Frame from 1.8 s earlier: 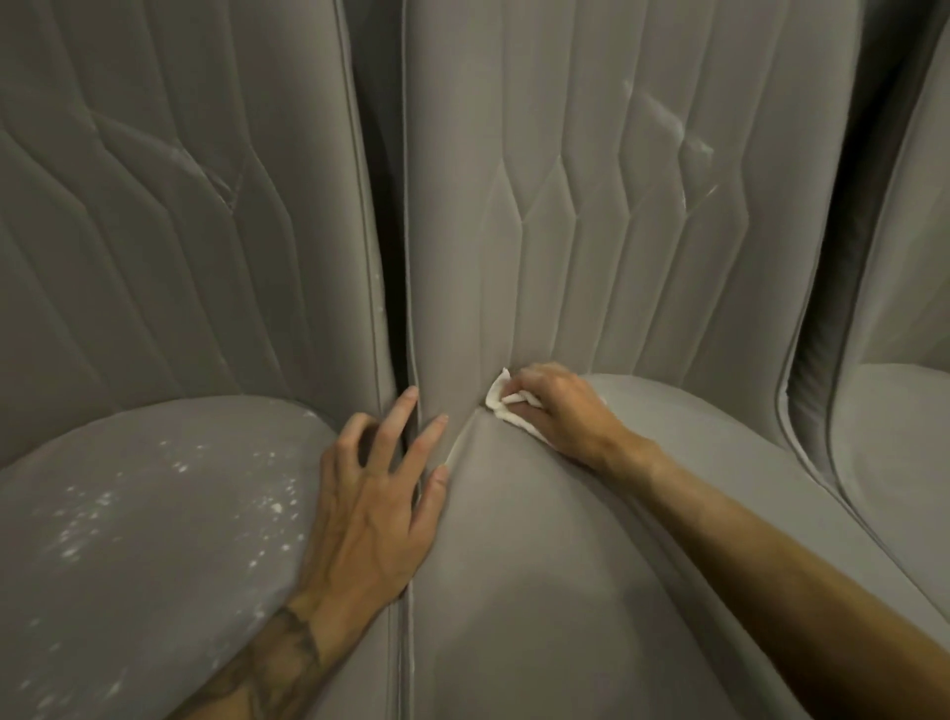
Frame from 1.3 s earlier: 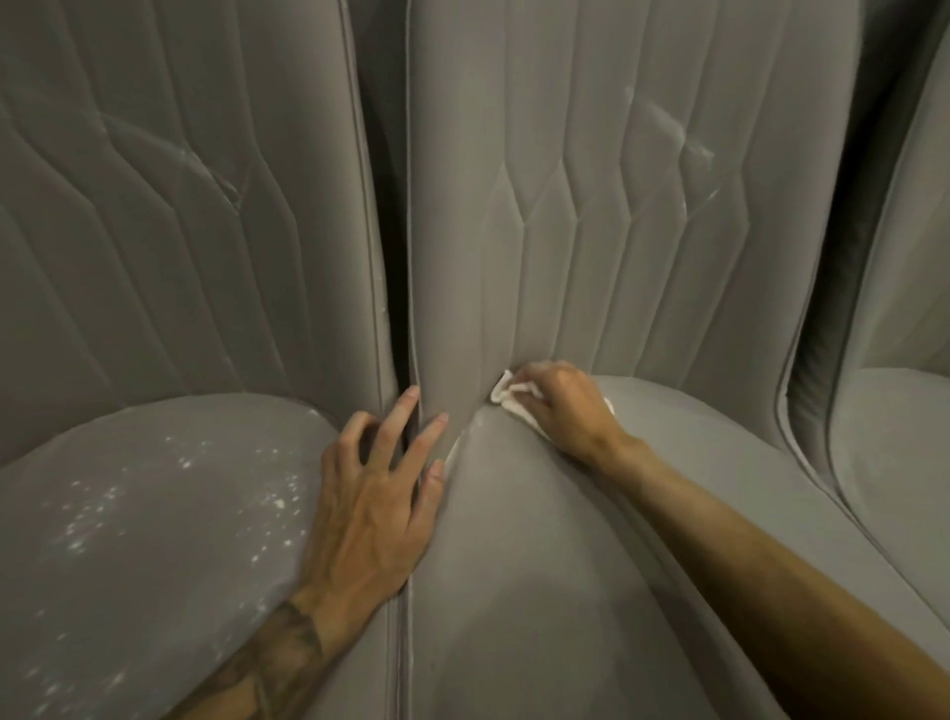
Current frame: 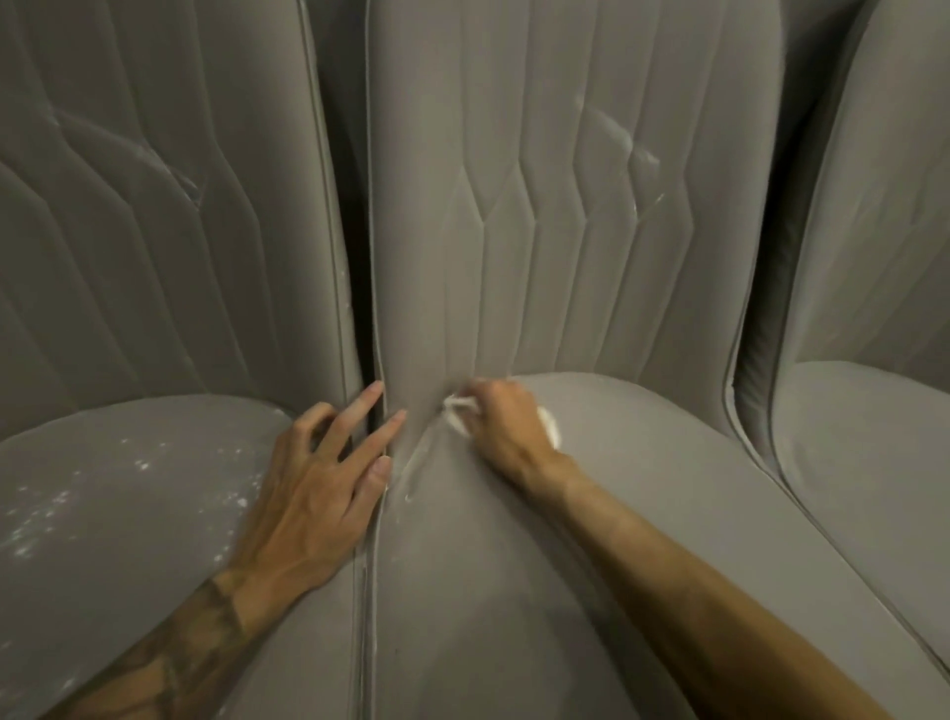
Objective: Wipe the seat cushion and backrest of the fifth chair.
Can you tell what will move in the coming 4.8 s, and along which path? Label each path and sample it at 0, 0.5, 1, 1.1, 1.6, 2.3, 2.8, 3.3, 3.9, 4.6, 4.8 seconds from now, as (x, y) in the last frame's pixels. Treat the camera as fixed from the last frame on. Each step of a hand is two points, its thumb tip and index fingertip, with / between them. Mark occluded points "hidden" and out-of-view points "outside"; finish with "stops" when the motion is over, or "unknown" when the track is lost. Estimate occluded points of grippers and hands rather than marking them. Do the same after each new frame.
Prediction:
white cleaning wipe: (472, 414) (449, 475) (361, 677) (415, 523) (386, 675) (448, 454) (618, 157) (672, 47) (651, 163) (677, 56) (611, 229)
left hand: (378, 457)/(391, 411) (376, 453)/(391, 410) (372, 454)/(390, 415) (371, 454)/(389, 417) (386, 475)/(389, 426) (389, 475)/(393, 420) (405, 423)/(404, 368) (454, 46)/outside (452, 46)/outside stops
right hand: (454, 407)/(460, 405) (407, 464)/(416, 465) (364, 638)/(353, 635) (404, 498)/(404, 491) (400, 661)/(399, 642) (440, 446)/(450, 438) (627, 154)/(636, 147) (655, 54)/(663, 54) (632, 176)/(631, 157) (663, 48)/(679, 41) (609, 228)/(600, 219)

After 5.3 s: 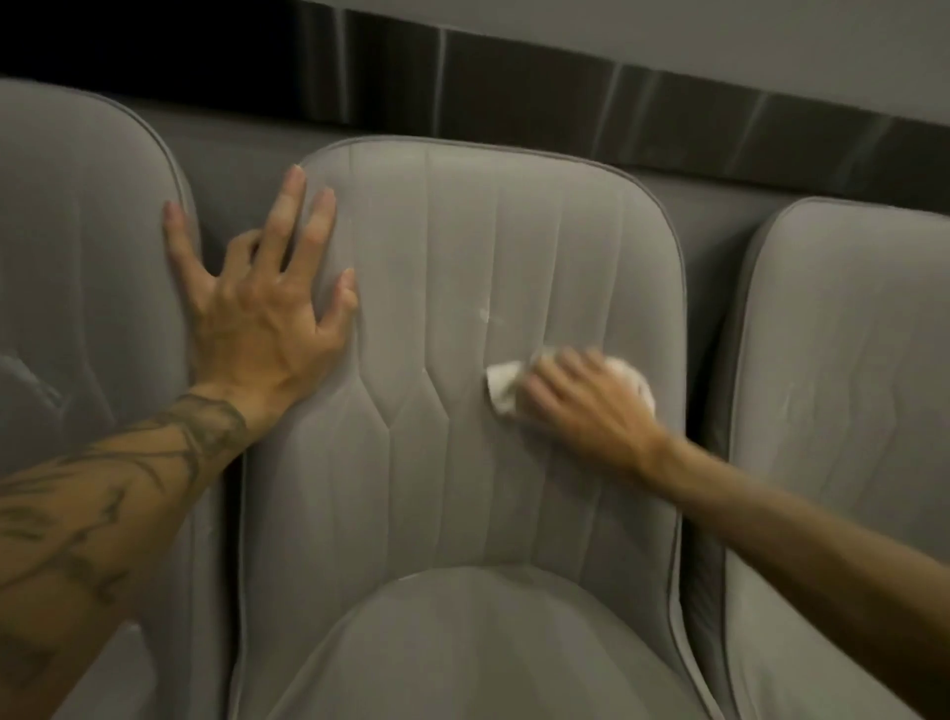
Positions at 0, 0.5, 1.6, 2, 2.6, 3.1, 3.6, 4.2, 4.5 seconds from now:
white cleaning wipe: (537, 383) (545, 491) (500, 304) (486, 265) (450, 393) (463, 475) (462, 517) (455, 361) (422, 401)
right hand: (525, 396)/(532, 380) (544, 498)/(536, 490) (486, 294)/(511, 306) (475, 250)/(498, 265) (433, 377)/(452, 383) (447, 469)/(457, 460) (441, 511)/(451, 508) (438, 356)/(459, 359) (407, 386)/(428, 388)

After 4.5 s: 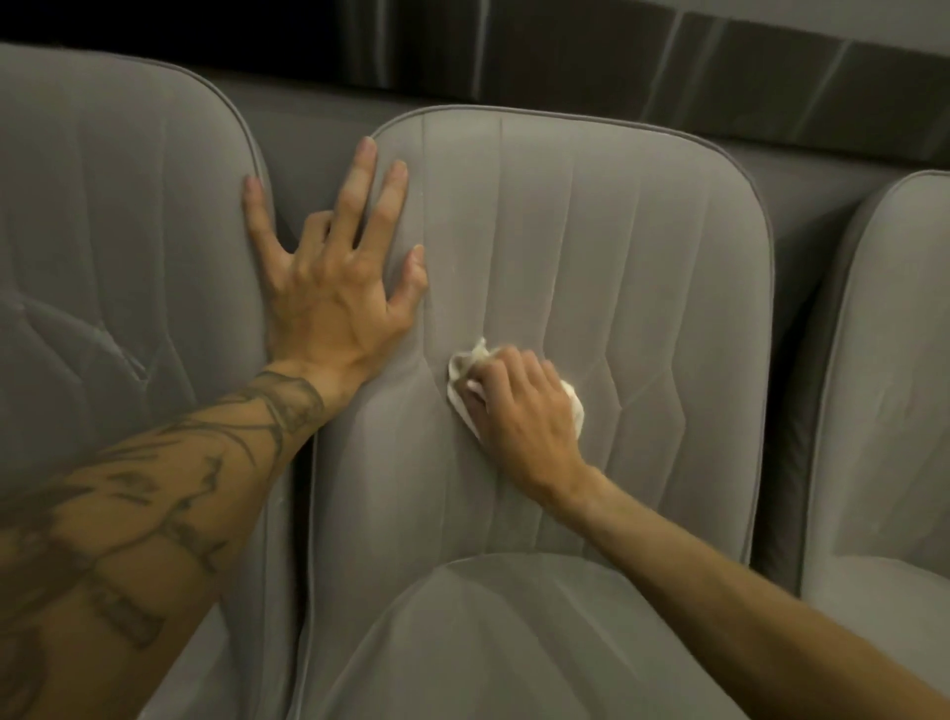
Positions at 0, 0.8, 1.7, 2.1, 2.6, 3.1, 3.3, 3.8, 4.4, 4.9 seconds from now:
white cleaning wipe: (484, 386) (490, 185) (455, 424) (458, 367) (398, 174) (380, 197) (370, 306) (345, 372) (317, 650) (641, 631)
left hand: (408, 252)/(385, 169) (403, 250)/(386, 170) (403, 247)/(385, 168) (397, 242)/(384, 162) (307, 278)/(280, 192) (294, 277)/(286, 200) (290, 274)/(288, 202) (293, 274)/(293, 209) (291, 277)/(292, 213) (322, 378)/(305, 300)
right hand: (469, 370)/(489, 373) (484, 173)/(503, 181) (446, 409)/(462, 419) (447, 358)/(464, 367) (376, 167)/(408, 168) (357, 193)/(394, 192) (354, 307)/(386, 310) (328, 374)/(364, 373) (298, 652)/(328, 633) (642, 620)/(655, 635)

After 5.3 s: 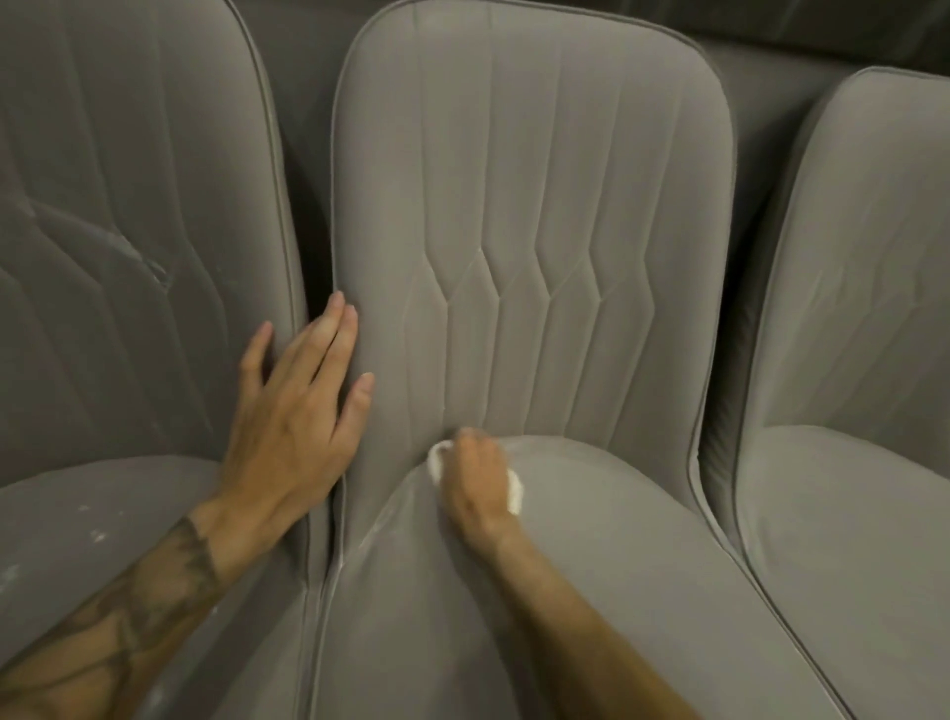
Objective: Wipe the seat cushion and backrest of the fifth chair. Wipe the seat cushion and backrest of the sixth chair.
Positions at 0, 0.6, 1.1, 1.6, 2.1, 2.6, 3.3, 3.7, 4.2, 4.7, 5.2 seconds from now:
white cleaning wipe: (460, 472) (404, 572) (359, 563) (216, 584) (159, 589) (106, 522) (206, 481) (175, 474) (203, 478) (180, 479) (109, 477)
left hand: (361, 374)/(344, 307) (356, 391)/(346, 330) (136, 621)/(144, 549) outside outside outside outside outside outside outside outside
right hand: (453, 445)/(463, 440) (364, 582)/(375, 562) (342, 549)/(358, 556) (214, 573)/(254, 549) (167, 592)/(207, 570) (85, 546)/(135, 534) (191, 488)/(235, 483) (159, 482)/(206, 472) (186, 486)/(232, 481) (160, 484)/(205, 484) (83, 491)/(136, 481)

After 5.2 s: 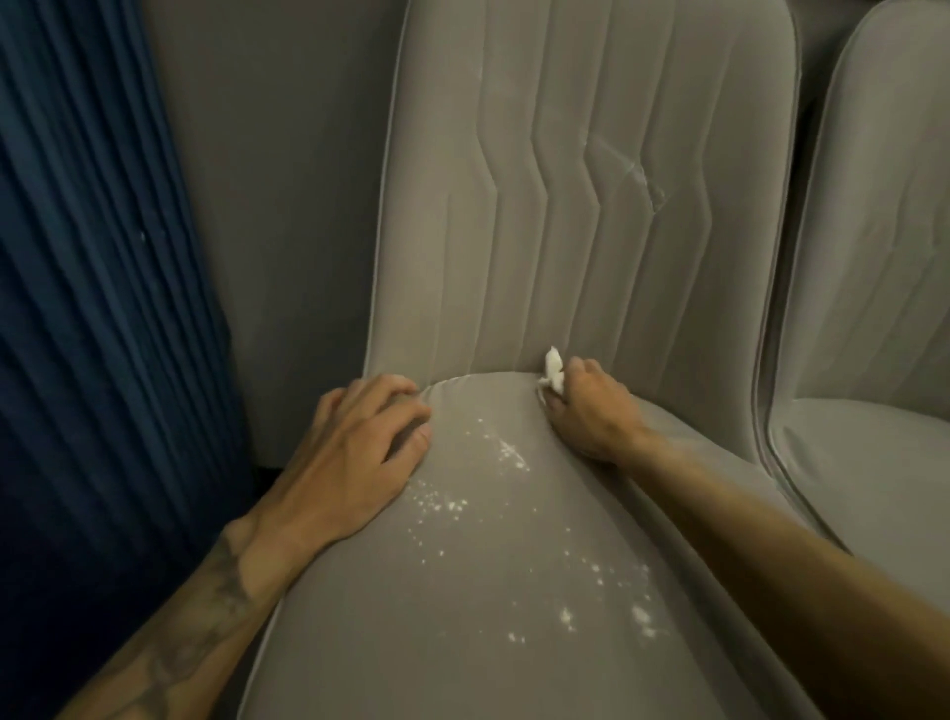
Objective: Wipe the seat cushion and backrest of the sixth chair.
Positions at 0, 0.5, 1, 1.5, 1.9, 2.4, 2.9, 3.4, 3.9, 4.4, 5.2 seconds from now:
white cleaning wipe: (554, 376) (472, 385) (446, 430) (418, 442) (394, 458) (403, 435) (435, 427) (421, 475) (464, 491) (582, 474) (650, 525)
left hand: (425, 423)/(433, 416) (407, 414)/(400, 382) (403, 410)/(399, 380) (388, 397)/(397, 378) (382, 393)/(400, 379) (382, 393)/(401, 378) (389, 409)/(399, 378) (401, 398)/(405, 379) (409, 417)/(402, 384) (415, 428)/(402, 391) (407, 423)/(411, 400)
right hand: (541, 382)/(564, 385) (461, 396)/(487, 402) (437, 451)/(462, 441) (406, 458)/(431, 449) (380, 471)/(406, 458) (386, 446)/(406, 434) (424, 438)/(445, 430) (409, 494)/(425, 477) (459, 511)/(474, 491) (580, 484)/(587, 468) (651, 541)/(654, 521)

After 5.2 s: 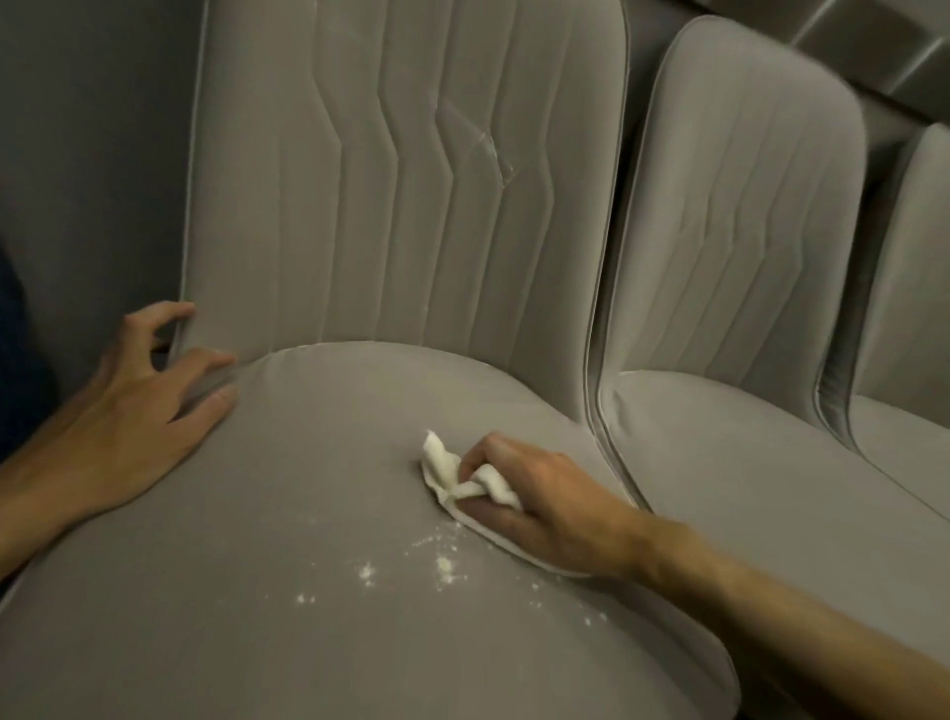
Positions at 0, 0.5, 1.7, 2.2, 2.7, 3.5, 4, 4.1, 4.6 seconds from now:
white cleaning wipe: (465, 481) (505, 447) (498, 500) (519, 516) (513, 460) (405, 530) (428, 446) (447, 412) (407, 388)
left hand: (221, 389)/(231, 364) (228, 393)/(236, 369) (230, 400)/(228, 378) (234, 399)/(236, 387) (231, 398)/(227, 376) stops
right hand: (461, 495)/(472, 477) (501, 463)/(511, 451) (495, 516)/(514, 509) (517, 535)/(536, 523) (503, 475)/(526, 469) (397, 557)/(423, 536) (417, 461)/(447, 451) (434, 417)/(464, 420) (393, 401)/(424, 403)

